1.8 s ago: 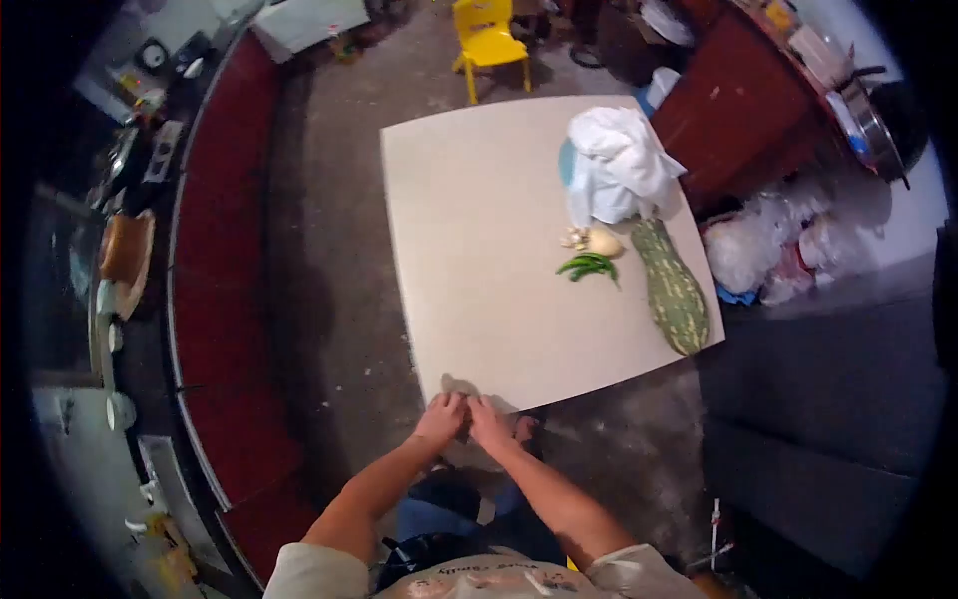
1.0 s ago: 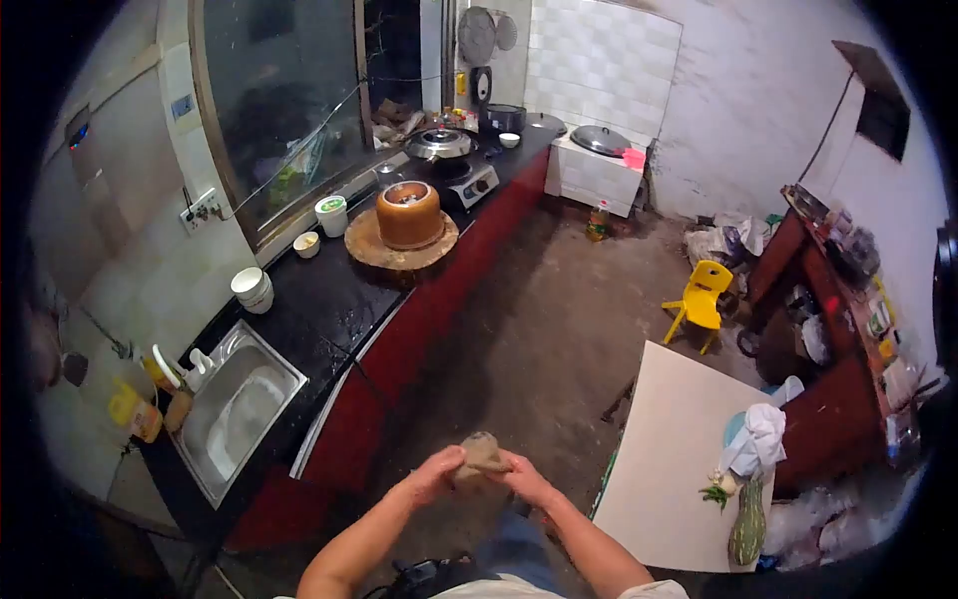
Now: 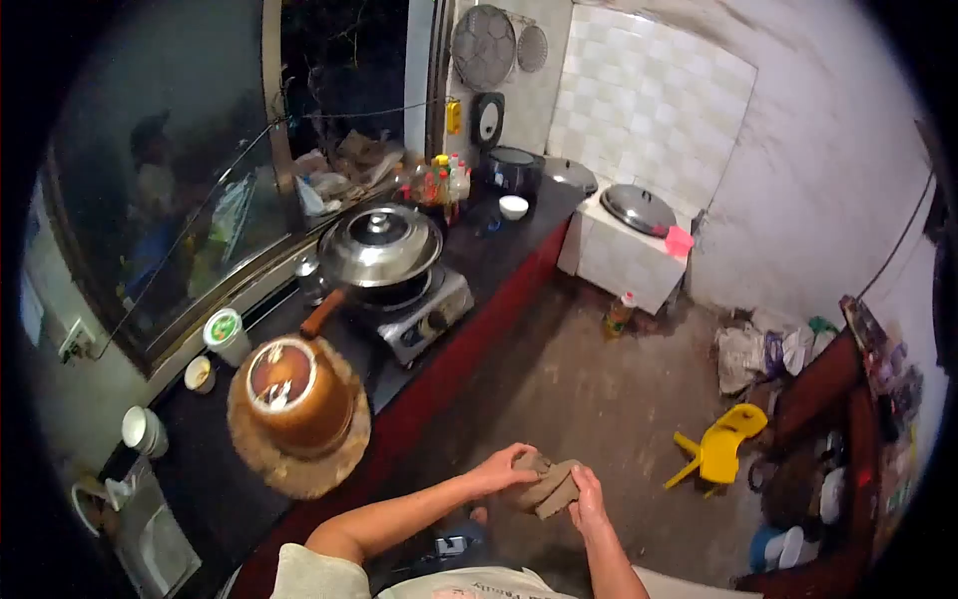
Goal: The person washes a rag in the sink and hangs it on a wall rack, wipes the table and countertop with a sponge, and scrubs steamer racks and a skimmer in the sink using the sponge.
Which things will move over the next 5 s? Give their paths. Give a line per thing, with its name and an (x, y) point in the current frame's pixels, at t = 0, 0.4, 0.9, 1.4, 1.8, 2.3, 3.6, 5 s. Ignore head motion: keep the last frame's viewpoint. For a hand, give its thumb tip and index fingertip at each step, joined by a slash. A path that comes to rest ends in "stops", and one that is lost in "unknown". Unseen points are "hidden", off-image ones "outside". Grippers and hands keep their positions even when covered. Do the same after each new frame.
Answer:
brown rag: (545, 485) (539, 295) (519, 223) (517, 202) (517, 202) (509, 217) (472, 216) (477, 227)
white bowl: (513, 207) (513, 207) (513, 207) (519, 212) (531, 206) (485, 264) stops
black power cord with blue tape: (491, 226) (491, 226) (491, 226) (502, 229) (517, 225) (534, 220) stops
left hand: (542, 477)/(535, 455) (548, 320)/(540, 306) (517, 244)/(504, 240) (495, 229)/(492, 225) (519, 212)/(509, 208) (489, 259)/(478, 263) (488, 234)/(471, 232) (483, 235)/(477, 238)
right hand: (578, 470)/(567, 468) (554, 309)/(546, 312) (519, 234)/(516, 241) (528, 203)/(533, 209) (540, 201)/(539, 197) (524, 243)/(512, 232) (513, 171)/(506, 174) (429, 111)/(431, 117)

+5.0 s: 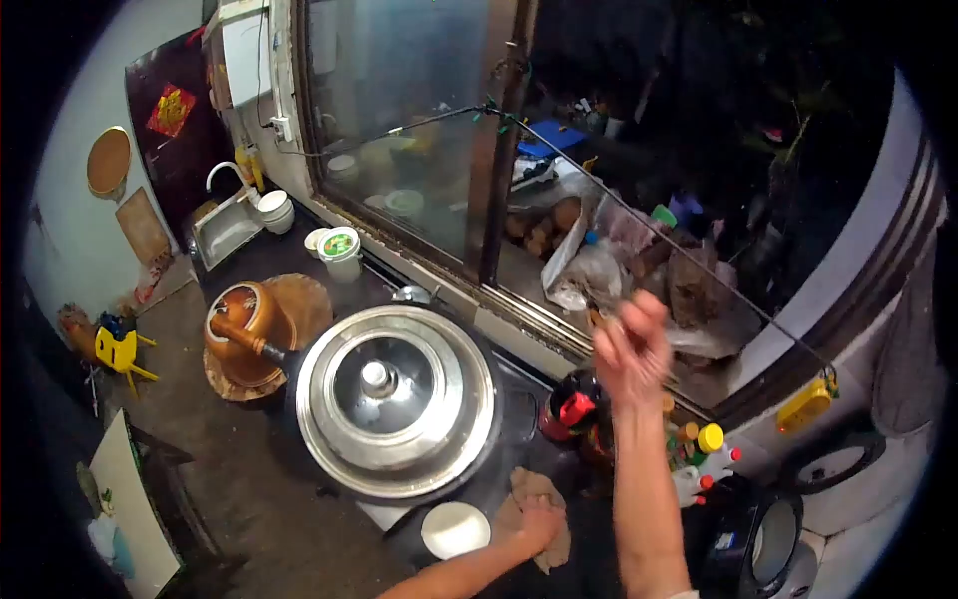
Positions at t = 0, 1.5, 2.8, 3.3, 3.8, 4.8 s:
brown rag: (536, 511) (533, 504) (576, 532) (638, 549) (707, 519) (581, 597)
black power cord with blue tape: (637, 585) (637, 585) (637, 585) (637, 585) (689, 598) (656, 559)
sliding window pane: (427, 127) (580, 188) (716, 235) (708, 284) stops
left hand: (551, 520)/(552, 510) (554, 518)/(554, 502) (562, 537)/(566, 517) (614, 579)/(632, 556) (692, 549)/(701, 532) outside/(579, 593)
right hand: (660, 308)/(649, 325) (617, 253)/(627, 247) (749, 383)/(753, 366) outside/(649, 587) outside outside

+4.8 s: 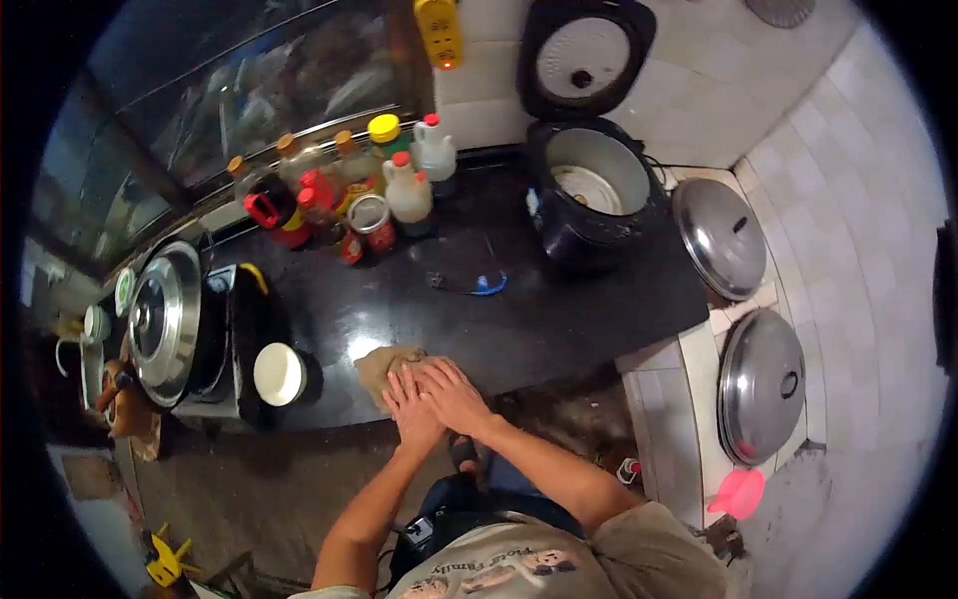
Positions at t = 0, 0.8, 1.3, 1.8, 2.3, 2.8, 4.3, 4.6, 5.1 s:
brown rag: (388, 371) (654, 251) (648, 180) (682, 199) (650, 258) (524, 342) (604, 340) stops
small slotted steamer rack: (778, 10) (778, 10) (778, 10) (778, 10) (778, 10) (778, 10) (778, 10) (778, 10) outside
left hand: (448, 400)/(426, 369) (663, 286)/(659, 258) (657, 193)/(647, 175) (697, 238)/(694, 214) (649, 310)/(653, 282) (550, 385)/(541, 353) (518, 14)/(515, 23) outside outside
right hand: (432, 396)/(427, 374) (669, 266)/(670, 256) (655, 181)/(649, 171) (692, 221)/(694, 208) (644, 292)/(656, 273) (554, 382)/(553, 348) (725, 49)/(707, 52) outside (774, 8)/(758, 0)

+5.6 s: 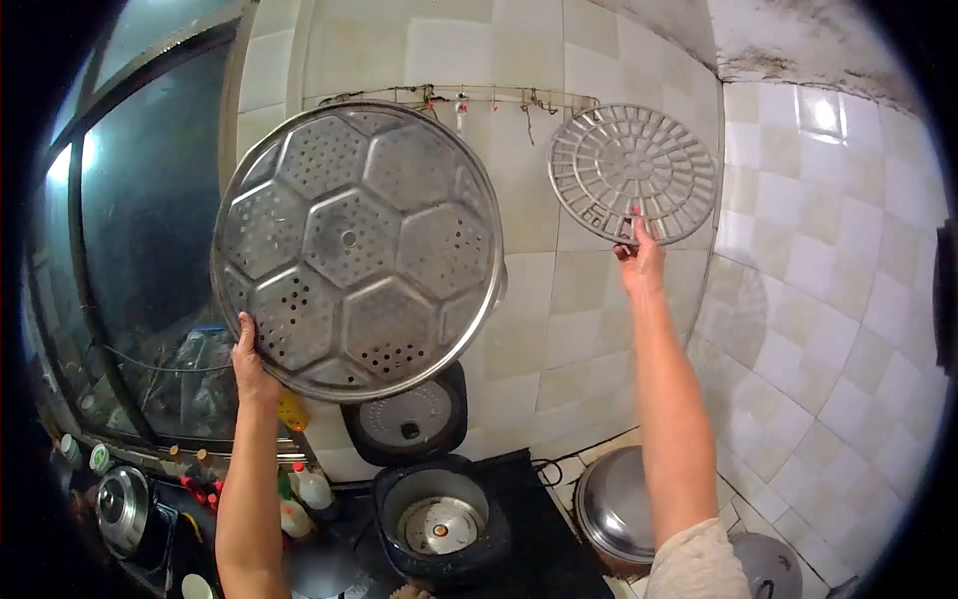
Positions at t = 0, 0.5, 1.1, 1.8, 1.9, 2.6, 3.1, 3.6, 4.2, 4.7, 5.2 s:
large perforated steel steamer plate: (356, 250) (367, 255) (369, 265) (281, 543) (275, 575) outside outside outside outside (361, 584) (361, 584)
small slotted steamer rack: (632, 174) (686, 163) (692, 228) (473, 539) (460, 546) outside outside stops
steel skimmer: (487, 281) (487, 281) (487, 281) (487, 281) (487, 281) (487, 281) (429, 538) (409, 529) outside (368, 587) (343, 597)
metal hook rack: (486, 99) (383, 70) (608, 450) stops
left hand: (243, 315)/(265, 308) (235, 321)/(263, 320) (249, 326)/(268, 327) (188, 598)/(202, 588) outside outside outside outside outside outside outside
right hand: (640, 219)/(637, 209) (685, 218)/(682, 206) (714, 294)/(704, 275) outside/(539, 584) outside/(525, 581) outside (465, 532)/(455, 520) (470, 557)/(472, 549) outside (583, 474)/(577, 477) (590, 436)/(586, 440)

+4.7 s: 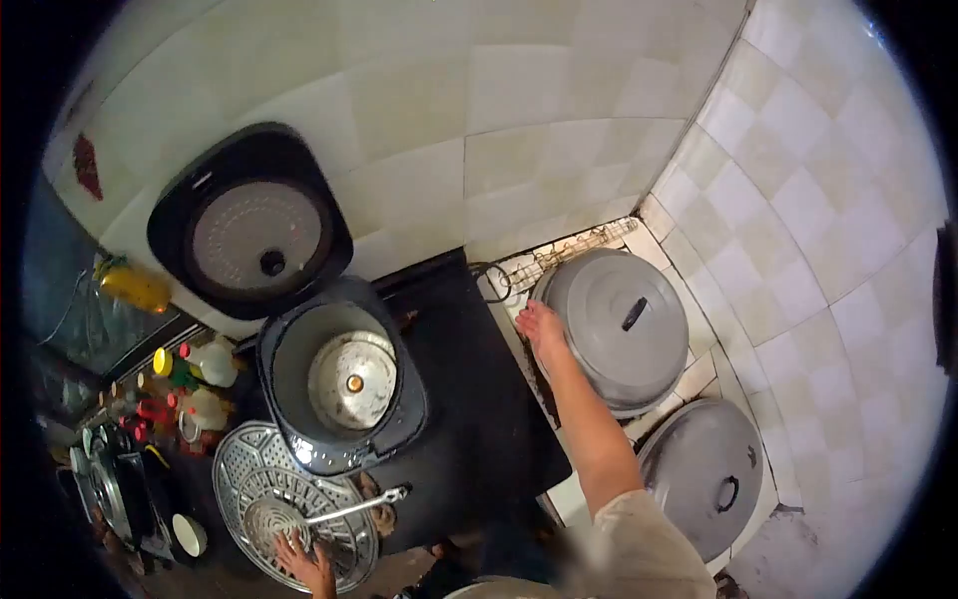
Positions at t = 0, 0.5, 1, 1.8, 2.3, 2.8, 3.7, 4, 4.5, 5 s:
large perforated steel steamer plate: (287, 506) (287, 506) (287, 506) (287, 506) (287, 506) (287, 506) (287, 506) (309, 564) (297, 587) outside
small slotted steamer rack: (292, 517) (292, 517) (292, 517) (292, 517) (292, 517) (292, 517) (292, 517) (292, 517) (323, 566) outside
steel skimmer: (275, 526) (268, 531) (273, 536) (270, 531) (291, 544) (291, 544) (291, 544) (291, 544) (281, 564) outside
metal hook rack: (566, 252) (566, 252) (566, 252) (560, 246) (571, 233) (583, 247) outside outside outside hidden
left hand: (314, 544)/(293, 533) (312, 539)/(291, 526) (315, 544)/(298, 529) (316, 528)/(296, 516) (365, 411)/(347, 381) (499, 276)/(516, 295) outside outside outside unknown
right hand: (533, 304)/(526, 305) (544, 242)/(539, 247) (540, 258)/(540, 267) (530, 252)/(530, 256) (554, 241)/(557, 235) (590, 267)/(590, 262) outside/(404, 588) (380, 597)/(380, 589) outside/(350, 598) outside

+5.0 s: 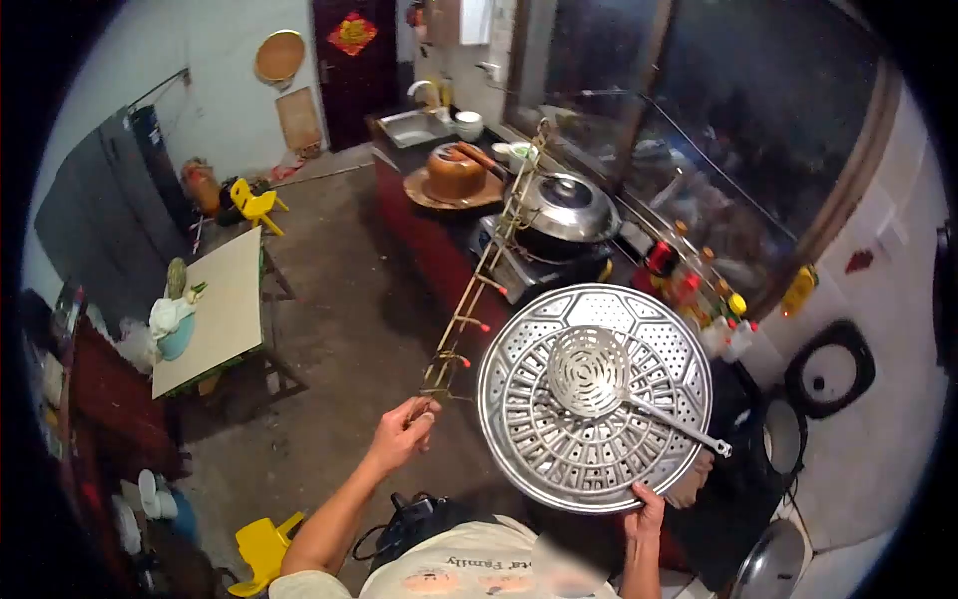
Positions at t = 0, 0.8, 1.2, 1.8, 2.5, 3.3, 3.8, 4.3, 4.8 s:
large perforated steel steamer plate: (593, 397) (304, 318) (295, 269) (323, 199) (385, 140) (413, 125) stops
small slotted steamer rack: (587, 415) (315, 343) (303, 297) (327, 221) (390, 154) (423, 133) stops
steel skimmer: (588, 371) (287, 293) (276, 249) (310, 179) (380, 119) (407, 95) (414, 89) hidden hidden
metal hook rack: (488, 262) (192, 269) (192, 218) (244, 150) (316, 87) (362, 79) (383, 77) (393, 72) (395, 75)
left hand: (426, 416)/(433, 409) (214, 347)/(217, 346) (196, 294)/(208, 298) (239, 199)/(240, 202) (299, 112)/(303, 117) (344, 87)/(342, 91) (361, 85)/(360, 87) (369, 80)/(368, 82) (370, 80)/(368, 82)
right hand: (634, 485)/(636, 464) (327, 350)/(331, 340) (316, 285)/(322, 276) (344, 198)/(345, 198) (379, 141)/(381, 142) (396, 114)/(396, 115) (389, 106)/(385, 108) (413, 76)/(410, 78) (442, 65)/(439, 67)

